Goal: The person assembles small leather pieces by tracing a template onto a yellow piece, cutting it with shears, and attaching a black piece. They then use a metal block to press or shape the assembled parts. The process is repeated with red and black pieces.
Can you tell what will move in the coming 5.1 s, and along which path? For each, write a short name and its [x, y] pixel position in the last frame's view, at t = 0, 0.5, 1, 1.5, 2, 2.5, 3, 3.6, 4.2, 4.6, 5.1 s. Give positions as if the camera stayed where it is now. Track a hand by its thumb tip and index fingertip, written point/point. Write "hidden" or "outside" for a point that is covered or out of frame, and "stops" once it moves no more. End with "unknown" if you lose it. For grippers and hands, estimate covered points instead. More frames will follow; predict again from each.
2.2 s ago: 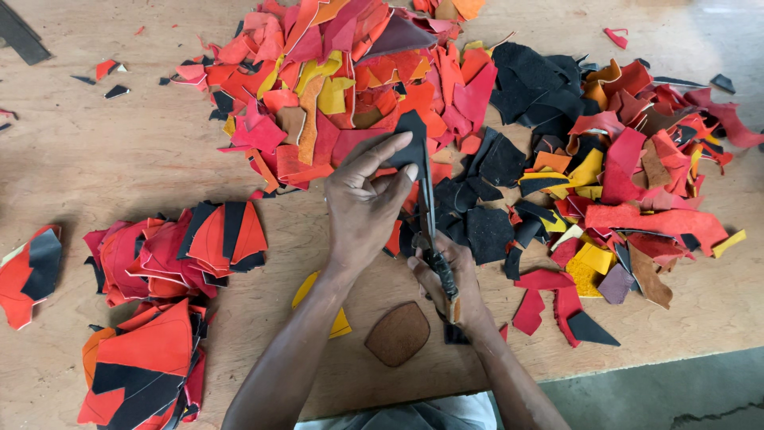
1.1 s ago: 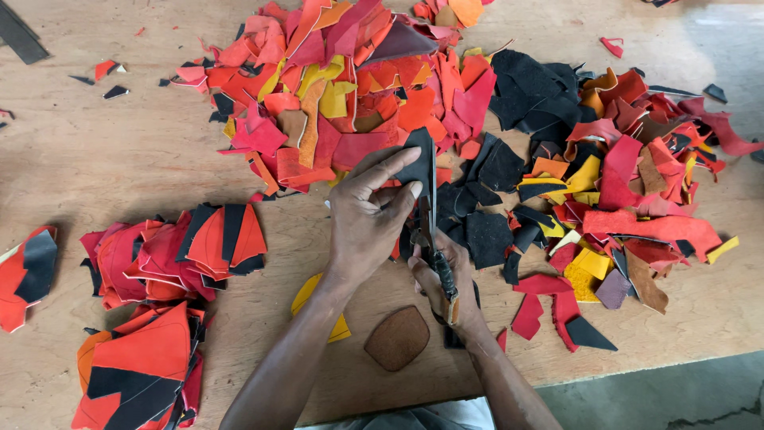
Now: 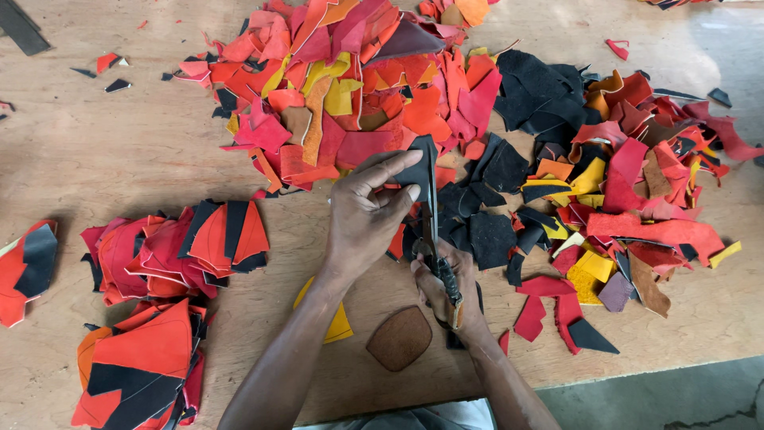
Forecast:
metal shears: [437, 248] [434, 248] [440, 242] [436, 250] [461, 246] [508, 263] stops
small black leather piece: [417, 165] [416, 168] [421, 176] [414, 182] [392, 195] [400, 269] [363, 299] [371, 292] [402, 210] [397, 207] [395, 206]
yellow leather piece with traced outline: [327, 313] [327, 313] [327, 313] [327, 313] [327, 313] [327, 313] [311, 293] [322, 277] [352, 212] stops
left hand: [414, 191]/[417, 154] [412, 193]/[416, 151] [416, 201]/[423, 156] [409, 204]/[417, 160] [383, 208]/[383, 172] [382, 268]/[389, 248] [319, 310]/[306, 275] [343, 287]/[338, 273] [361, 207]/[364, 186] stops
right hand: [416, 260]/[418, 265] [410, 262]/[417, 266] [416, 256]/[420, 255] [411, 258]/[415, 266] [466, 275]/[482, 261] [419, 277]/[424, 253] [373, 306]/[384, 286] [371, 283]/[371, 264] [410, 197]/[410, 174] [405, 195]/[407, 175] [404, 194]/[405, 174]

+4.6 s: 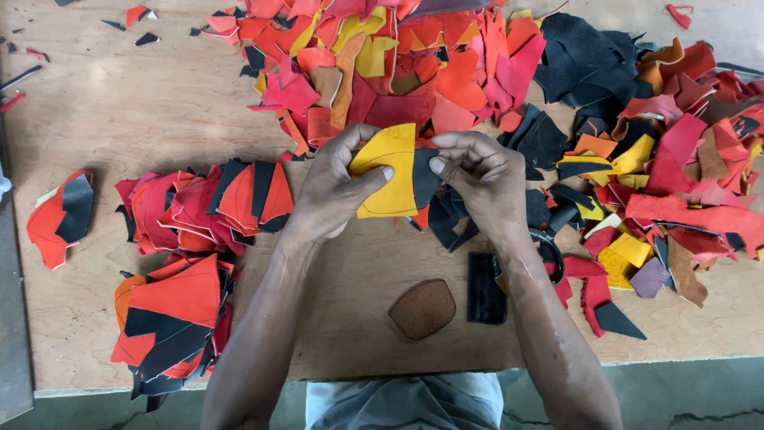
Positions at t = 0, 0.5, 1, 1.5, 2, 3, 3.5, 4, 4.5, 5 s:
small black leather piece: [425, 176] [423, 175] [420, 175] [416, 176] [413, 183] [346, 267] [281, 297] [322, 278] [355, 223] [354, 233]
yellow leather piece with traced outline: [387, 170] [385, 166] [380, 168] [377, 168] [377, 175] [329, 256] [233, 301] [282, 287] [325, 228] [321, 236]
left hand: [392, 172]/[392, 147] [389, 170]/[390, 146] [387, 172]/[387, 145] [397, 177]/[384, 145] [400, 185]/[388, 161] [335, 264]/[329, 231] [226, 297]/[201, 261] [180, 304]/[156, 280] [334, 263]/[306, 231] [315, 245]/[274, 214]
right hand: [434, 163]/[438, 142] [433, 163]/[436, 142] [430, 163]/[435, 141] [426, 165]/[432, 145] [420, 183]/[425, 163] [355, 257]/[356, 233] [290, 277]/[282, 261] [323, 263]/[314, 244] [362, 209]/[357, 191] [354, 219]/[339, 200]

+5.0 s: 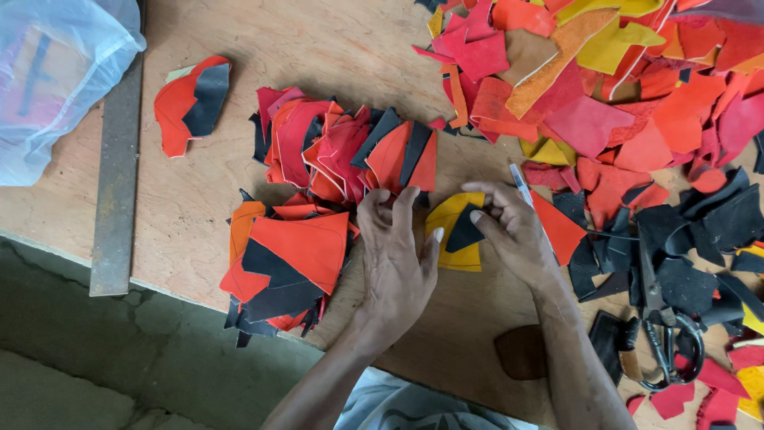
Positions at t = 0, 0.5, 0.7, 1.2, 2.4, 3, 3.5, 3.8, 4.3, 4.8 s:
small black leather piece: [466, 229] [456, 236] [456, 236] [453, 238] [463, 228] [458, 212] [440, 243] [381, 253] [363, 260] [360, 261]
yellow leather piece with traced outline: [452, 231] [447, 237] [447, 237] [444, 236] [448, 230] [445, 215] [421, 247] [363, 260] [349, 269] [346, 269]
left hand: [434, 232]/[409, 185] [445, 240]/[429, 187] [445, 240]/[430, 189] [440, 236]/[419, 183] [452, 257]/[419, 200] [444, 240]/[433, 210] [347, 269]/[299, 223] [245, 245]/[199, 226] [296, 246]/[246, 239] [312, 258]/[248, 240]
right hand: [472, 215]/[463, 187] [466, 224]/[441, 185] [465, 223]/[440, 184] [463, 222]/[436, 183] [466, 218]/[463, 183] [466, 219]/[468, 192] [452, 242]/[441, 217] [393, 254]/[386, 227] [374, 258]/[369, 225] [366, 259]/[365, 228]

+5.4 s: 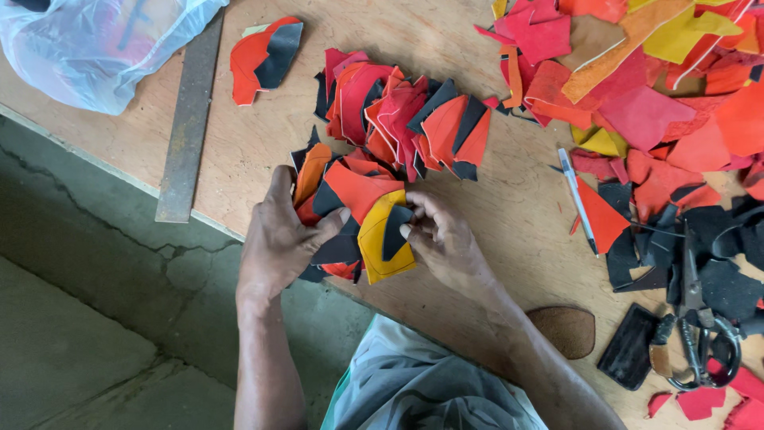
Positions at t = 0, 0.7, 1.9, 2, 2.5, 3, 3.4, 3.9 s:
small black leather piece: [396, 231] [415, 237] [511, 182] [515, 158] [480, 142] stops
yellow leather piece with traced outline: [382, 238] [402, 241] [501, 177] [508, 154] [474, 137] [473, 132] [466, 141] [466, 141]
stack of red and black leather pieces: [340, 213] [331, 209] [298, 196] stops
left hand: [351, 214]/[307, 190] [334, 224]/[292, 181] [485, 204]/[478, 142] [488, 186]/[490, 128] [462, 172]/[461, 126] [465, 173]/[472, 126] [478, 223]/[492, 187] [488, 255]/[502, 229]
right hand: [404, 230]/[405, 199] [424, 237]/[423, 203] [521, 190]/[520, 177] [521, 165]/[524, 153] [486, 163]/[504, 131] [481, 172]/[500, 131] [493, 214]/[505, 164] [501, 263]/[499, 209]

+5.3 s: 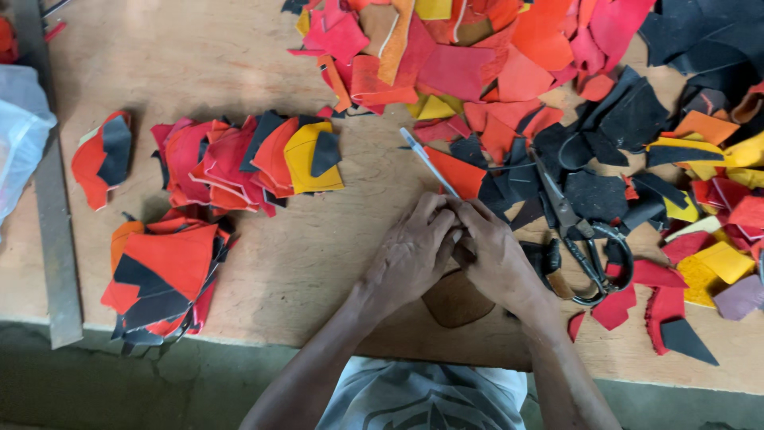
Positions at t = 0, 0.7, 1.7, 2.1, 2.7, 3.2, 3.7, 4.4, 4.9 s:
brown leather template: [457, 300] [457, 300] [457, 300] [457, 300] [459, 300] [482, 165] [477, 173] [471, 234] [472, 209]
white and blue pen: [430, 164] [426, 158] [487, 164] [533, 174] [500, 149] stops
triangular red-orange leather piece: [460, 173] [460, 173] [460, 173] [466, 180] [463, 180] [437, 172] [413, 156] [435, 171] [452, 180]
left hand: [455, 235]/[457, 218] [433, 198]/[430, 192] [436, 202]/[438, 181] [445, 216]/[457, 171] [445, 192]/[444, 182] [428, 192]/[430, 166] [403, 163]/[415, 153] [436, 215]/[434, 154] [444, 237]/[447, 150]
right hand: [458, 249]/[446, 201] [449, 195]/[459, 176] [509, 207]/[512, 193] [549, 214]/[556, 205] [474, 316]/[488, 265] [476, 182]/[479, 157] [472, 191]/[485, 167] [480, 246]/[482, 231] [472, 201]/[475, 179]

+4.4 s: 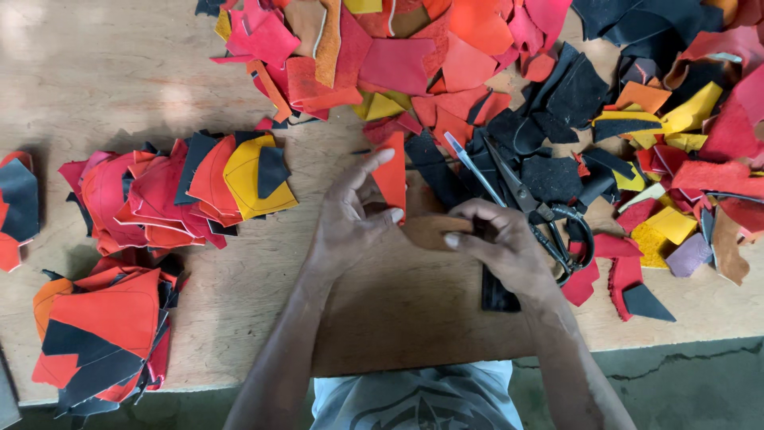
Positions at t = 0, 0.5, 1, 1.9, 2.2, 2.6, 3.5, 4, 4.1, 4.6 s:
brown leather template: [437, 231] [435, 205] [425, 199] [417, 174] [410, 177] [419, 184] [424, 197] [423, 191] stops
triangular red-orange leather piece: [392, 174] [410, 186] [397, 191] [378, 170] [372, 159] [380, 179] [388, 189] [385, 178] [384, 172] [381, 179]
left hand: [399, 216]/[388, 153] [410, 240]/[401, 149] [397, 212]/[403, 156] [378, 185]/[376, 157] [380, 183]/[384, 151] [393, 190]/[394, 159] [398, 205]/[404, 166] [398, 192]/[404, 162] [395, 192]/[401, 160] [373, 180]/[401, 160]
right hand: [448, 240]/[447, 225] [433, 197]/[433, 174] [424, 191]/[432, 174] [439, 181]/[440, 162] [427, 185]/[424, 177] [426, 179]/[425, 171] [426, 194]/[423, 167] [426, 185]/[424, 160] [425, 186]/[423, 161] [428, 179]/[425, 160]

